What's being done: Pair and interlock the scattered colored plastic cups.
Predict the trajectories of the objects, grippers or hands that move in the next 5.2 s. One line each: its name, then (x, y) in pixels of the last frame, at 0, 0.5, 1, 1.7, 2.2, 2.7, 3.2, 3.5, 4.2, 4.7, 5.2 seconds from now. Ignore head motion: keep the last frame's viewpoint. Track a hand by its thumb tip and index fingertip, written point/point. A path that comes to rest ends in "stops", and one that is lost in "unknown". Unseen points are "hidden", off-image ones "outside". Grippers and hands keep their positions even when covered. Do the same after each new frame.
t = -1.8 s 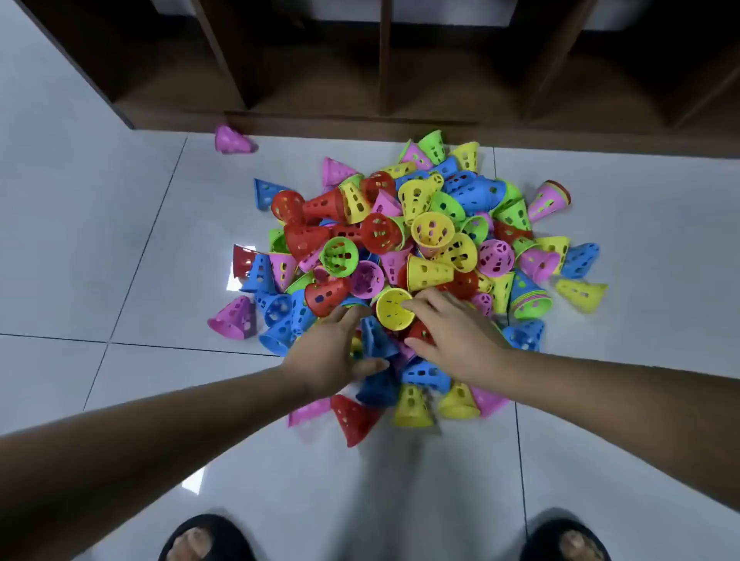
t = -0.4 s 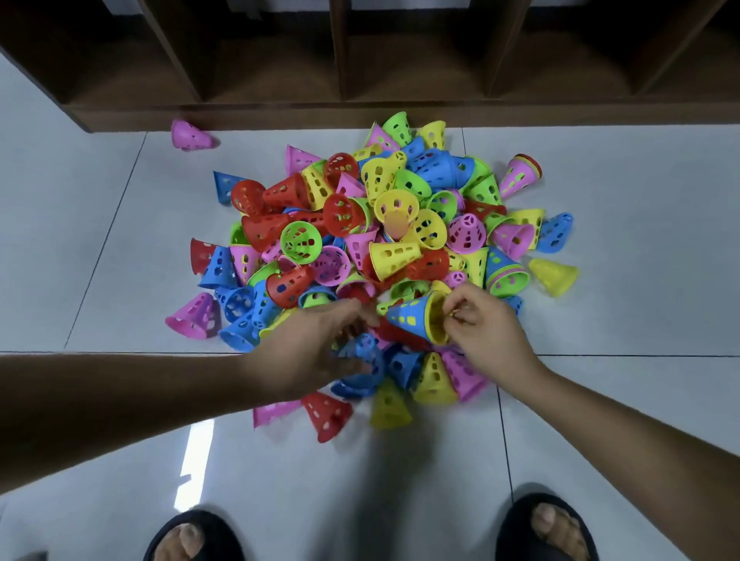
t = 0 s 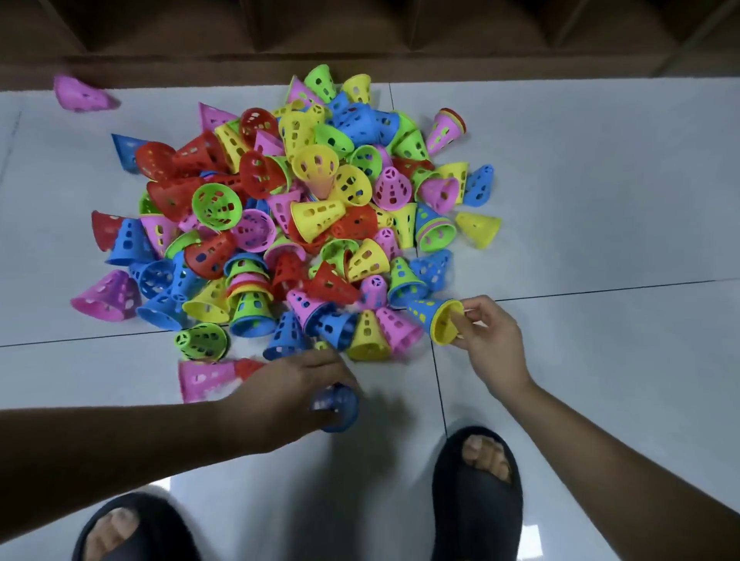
nested blue and yellow cups: (437, 319) (449, 304) (445, 312) (447, 337) (440, 343) (440, 343) (440, 343) hidden hidden hidden hidden
blue perforated cup: (336, 407) (350, 419) (344, 388) (344, 388) (344, 388) (344, 388) (344, 388) hidden hidden hidden hidden
yellow perforated cup: (323, 347) (323, 347) (323, 347) (321, 330) (318, 345) (311, 346) (337, 393) (344, 386) stops
pink perforated cup: (399, 331) (399, 331) (399, 331) (399, 331) (399, 331) (394, 326) (453, 309) (443, 341) (443, 334) (443, 334) hidden
yellow perforated cup: (368, 337) (368, 337) (368, 337) (368, 337) (368, 337) (368, 337) (368, 337) (368, 337) (361, 334) (367, 329) (421, 311)
blue perforated cup: (287, 337) (287, 337) (287, 337) (287, 337) (287, 337) (287, 337) (287, 337) (287, 337) (268, 365) (280, 354) (306, 353)
left hand: (337, 417)/(355, 388) (342, 422)/(350, 405) (344, 404)/(352, 362) (341, 341)/(307, 310) (323, 334)/(302, 304) (323, 342)/(312, 310) (337, 404)/(345, 371) (345, 400)/(353, 373) (285, 346)/(262, 327) (299, 364)/(273, 321) (320, 365)/(308, 325)
right hand: (455, 315)/(455, 316) (466, 325)/(473, 318) (461, 307)/(460, 316) (440, 353)/(460, 341) (418, 344)/(439, 306) (381, 328)/(408, 318) (450, 313)/(472, 271) (445, 353)/(447, 322) (366, 334)/(384, 316) (354, 334)/(379, 325) (402, 319)/(418, 305)

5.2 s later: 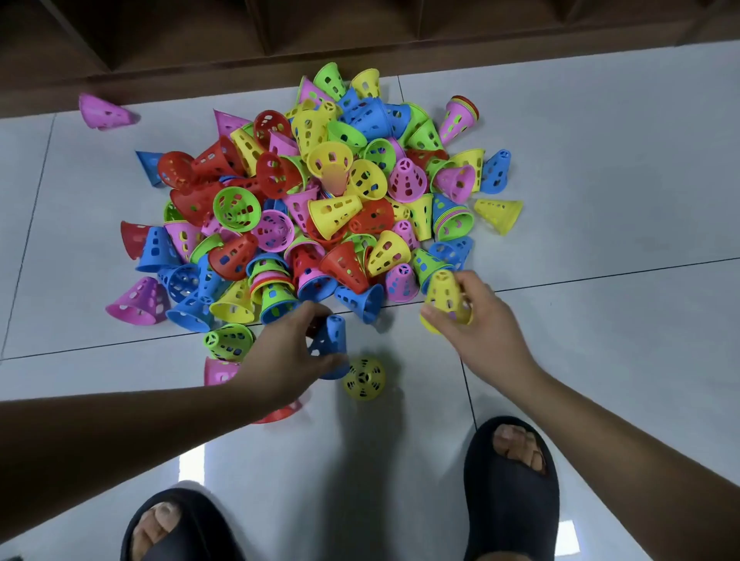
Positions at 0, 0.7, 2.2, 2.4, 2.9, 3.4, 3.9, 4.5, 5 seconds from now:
yellow perforated cup: (444, 300) (450, 324) (428, 327) (428, 327) (428, 327) hidden hidden hidden hidden
blue perforated cup: (331, 346) (362, 359) (336, 368) (336, 368) (336, 368) hidden hidden hidden hidden
red perforated cup: (281, 412) (281, 412) (248, 435) (262, 407) (348, 350) (349, 355) (336, 354) stops
nested green and blue cups: (430, 267) (430, 267) (438, 270) (449, 256) (448, 315) (404, 336) (378, 344) stops
pink perforated cup: (220, 371) (220, 371) (220, 371) (220, 371) (220, 371) (220, 371) (223, 372) (214, 383) (281, 339)
pink perforated cup: (401, 282) (401, 282) (401, 282) (401, 282) (401, 282) (401, 282) (401, 282) (398, 286) (409, 297)
left hand: (345, 358)/(331, 319) (362, 378)/(357, 347) (263, 419)/(243, 395) (285, 392)/(262, 370) (353, 351)/(343, 327) (347, 362)/(342, 346) (248, 374)/(228, 350) (215, 401)/(205, 373) (300, 353)/(281, 324)
right hand: (424, 308)/(440, 294) (444, 336)/(449, 311) (442, 288)/(458, 255) (439, 273)/(460, 259) (439, 327)/(459, 310) (399, 353)/(407, 324) (406, 330)/(398, 310) (399, 291)/(404, 272) (417, 302)/(424, 286)

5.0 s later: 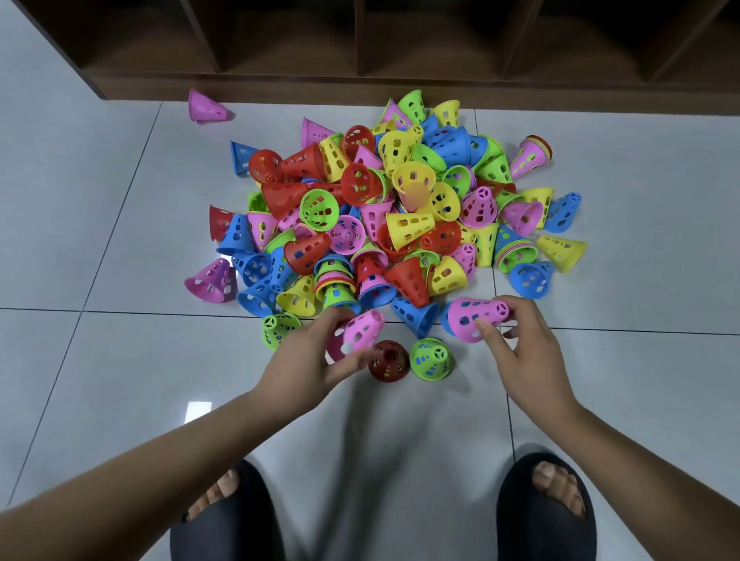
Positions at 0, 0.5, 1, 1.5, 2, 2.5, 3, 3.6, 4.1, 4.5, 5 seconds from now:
pink perforated cup: (356, 335) (392, 359) (379, 361) (380, 364) (380, 364) (380, 364) hidden hidden hidden hidden hidden
pink perforated cup: (475, 318) (434, 361) (420, 366) (421, 365) (421, 365) hidden hidden hidden hidden hidden hidden
green perforated cup: (280, 331) (280, 331) (280, 331) (280, 331) (280, 318) (367, 356) (365, 371) stops
blue perforated cup: (447, 319) (447, 319) (447, 319) (447, 319) (466, 309) (427, 364) (413, 365) stops
red perforated cup: hidden hidden hidden hidden (279, 333) (279, 333) (279, 333) (273, 328) (278, 313) (332, 333) (356, 372)
red perforated cup: (408, 281) (408, 281) (408, 281) (408, 281) (408, 281) (408, 281) (408, 281) (406, 281) (410, 284) (409, 287) (421, 321)
left hand: (371, 352)/(353, 322) (396, 369)/(385, 335) (380, 377)/(376, 338) (281, 333)/(270, 306) (279, 318)/(265, 304) (368, 362)/(361, 338) (367, 382)/(364, 350) (275, 333)/(267, 313) (278, 314)/(266, 300) (330, 337)/(323, 315) (366, 378)/(368, 355)
right hand: (484, 324)/(492, 310) (439, 369)/(440, 349) (426, 381)/(423, 354) (467, 326)/(472, 299) (480, 306)/(486, 294) (435, 368)/(433, 347) (412, 363)/(417, 348) (401, 301)/(425, 279) (421, 301)/(437, 285) (412, 304)/(425, 274) (426, 326)/(422, 305)

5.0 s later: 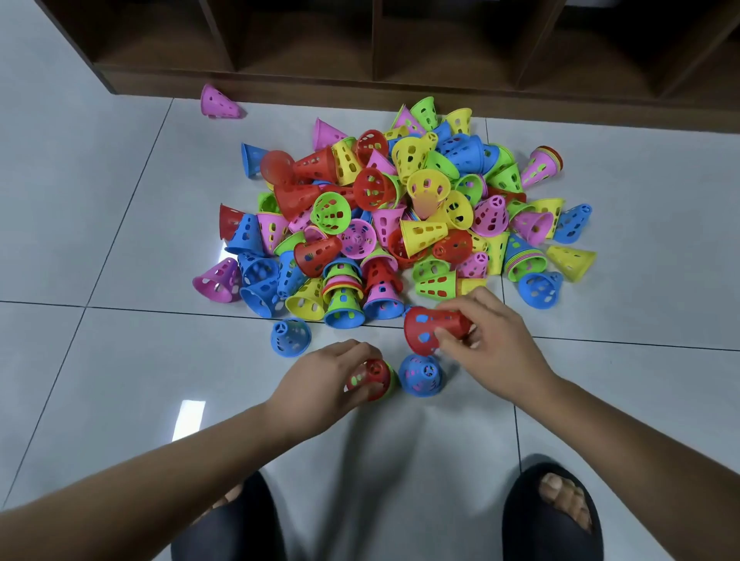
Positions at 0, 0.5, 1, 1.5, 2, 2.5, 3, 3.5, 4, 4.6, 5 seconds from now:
red perforated cup: (435, 329) (420, 374) (419, 376) (419, 376) (419, 376) hidden hidden hidden hidden hidden hidden
blue perforated cup: (290, 338) (290, 338) (290, 338) (296, 347) (363, 362) (369, 386) stops
blue perforated cup: (426, 325) (426, 325) (427, 314) (440, 341) (442, 348) (411, 374) (405, 371) stops
green perforated cup: (343, 305) (343, 305) (343, 305) (343, 305) (343, 305) (343, 305) (343, 305) (346, 307) (330, 344) (318, 329) (359, 364)
green perforated cup: (437, 286) (437, 286) (437, 286) (437, 286) (437, 286) (437, 286) (437, 286) (442, 302) (453, 321) (450, 326) (423, 365)
blue perforated cup: (345, 320) (345, 320) (345, 320) (345, 320) (345, 320) (345, 320) (345, 320) (351, 322) (333, 345) (309, 376) (309, 376)
left hand: (378, 385)/(380, 361) (371, 393)/(378, 364) (286, 342)/(286, 316) (295, 352)/(290, 329) (361, 365)/(349, 340) (372, 399)/(369, 376) (326, 334)/(329, 310) (344, 328)/(322, 333) (340, 357)/(324, 342) (328, 327)/(313, 299) (362, 369)/(354, 327)
right hand: (440, 333)/(437, 312) (419, 386)/(418, 363) (436, 332)/(435, 309) (439, 354)/(440, 318) (435, 350)/(444, 330) (413, 390)/(419, 366) (453, 328)/(440, 303) (453, 328)/(456, 293) (482, 344)/(473, 313) (436, 339)/(443, 318) (417, 376)/(427, 343)

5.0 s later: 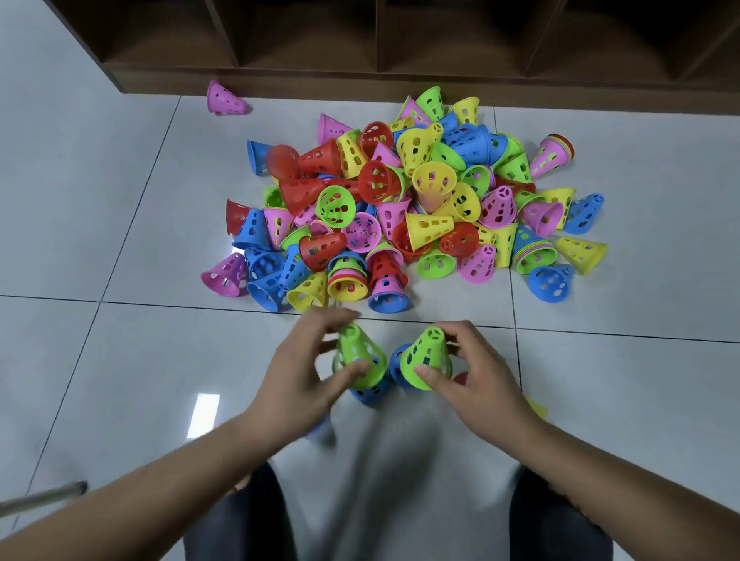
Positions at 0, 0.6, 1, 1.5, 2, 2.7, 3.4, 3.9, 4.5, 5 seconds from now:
green perforated cup: (361, 356) (366, 381) (370, 387) (370, 387) (370, 387) hidden hidden hidden hidden hidden
green perforated cup: (425, 357) (414, 370) (410, 372) (410, 372) (410, 372) hidden hidden hidden hidden hidden
blue perforated cup: (318, 426) (308, 418) (304, 414) (307, 415) (356, 372) (361, 383) (362, 379) (362, 379) hidden hidden
red perforated cup: (460, 378) (460, 378) (458, 421) (462, 404) (430, 373) (418, 373) (418, 373) (418, 373) hidden hidden
yellow perforated cup: (308, 294) (308, 294) (308, 294) (308, 294) (308, 294) (308, 294) (309, 306) (295, 336) (366, 383) (364, 376)
yellow perforated cup: (535, 407) (535, 407) (535, 407) (535, 407) hidden hidden (522, 379) (453, 354) (417, 372) (409, 374)
left hand: (365, 361)/(357, 320) (369, 398)/(372, 357) (327, 434)/(325, 393) (305, 437)/(311, 400) (360, 390)/(357, 349) (371, 410)/(373, 361) (319, 314)/(302, 302) (312, 333)/(298, 309) (367, 393)/(375, 371) (362, 360)/(358, 343)
right hand: (421, 368)/(431, 336) (415, 390)/(417, 349) (450, 438)/(454, 404) (459, 418)/(463, 392) (430, 388)/(432, 356) (475, 390)/(479, 360) (526, 401)/(526, 378) (448, 354)/(451, 323) (424, 384)/(422, 364) (425, 318)/(406, 304)

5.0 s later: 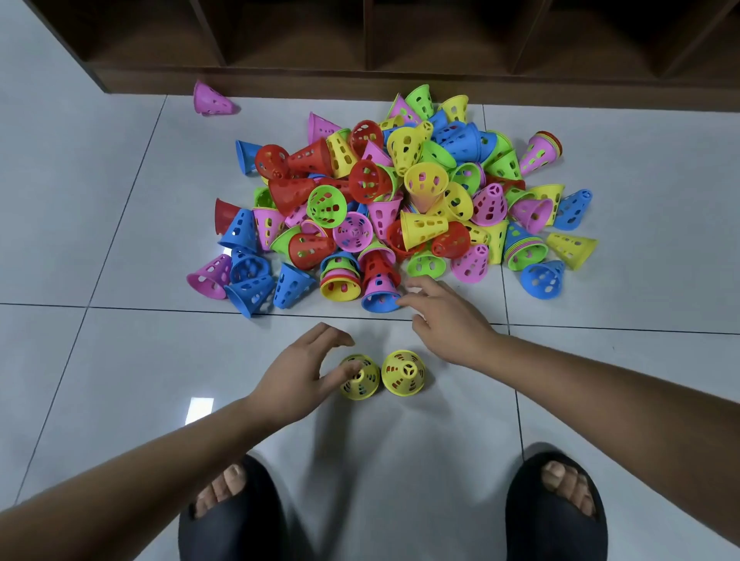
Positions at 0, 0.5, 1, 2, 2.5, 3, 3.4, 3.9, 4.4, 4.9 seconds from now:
nested pink and blue cups: (380, 294) (407, 314) (414, 328) (441, 337) (439, 334) (403, 374) (396, 358) stops
nested pink, red and yellow cups: (341, 285) (341, 285) (342, 291) (354, 294) (345, 322) (358, 378) (356, 365) stops
blue perforated cup: (293, 286) (293, 286) (293, 286) (293, 286) (293, 286) (293, 286) (293, 286) (285, 281) (296, 300) (299, 310)
red perforated cup: (379, 270) (379, 270) (379, 270) (379, 270) (379, 270) (379, 270) (379, 270) (378, 274) (368, 258) (414, 301)
left hand: (357, 360)/(352, 343) (334, 330)/(331, 319) (341, 301)/(333, 283) (369, 294)/(346, 285) (353, 336)/(339, 312) (364, 397)/(357, 363) (365, 382)/(351, 349) (296, 301)/(289, 266) (307, 320)/(296, 297) (310, 336)/(294, 306)
right hand: (418, 317)/(399, 303) (440, 327)/(421, 310) (408, 332)/(425, 311) (441, 351)/(442, 330) (427, 336)/(430, 315) (403, 383)/(404, 352) (401, 372)/(398, 340) (421, 318)/(385, 293) (383, 289)/(387, 283) (422, 318)/(424, 299)

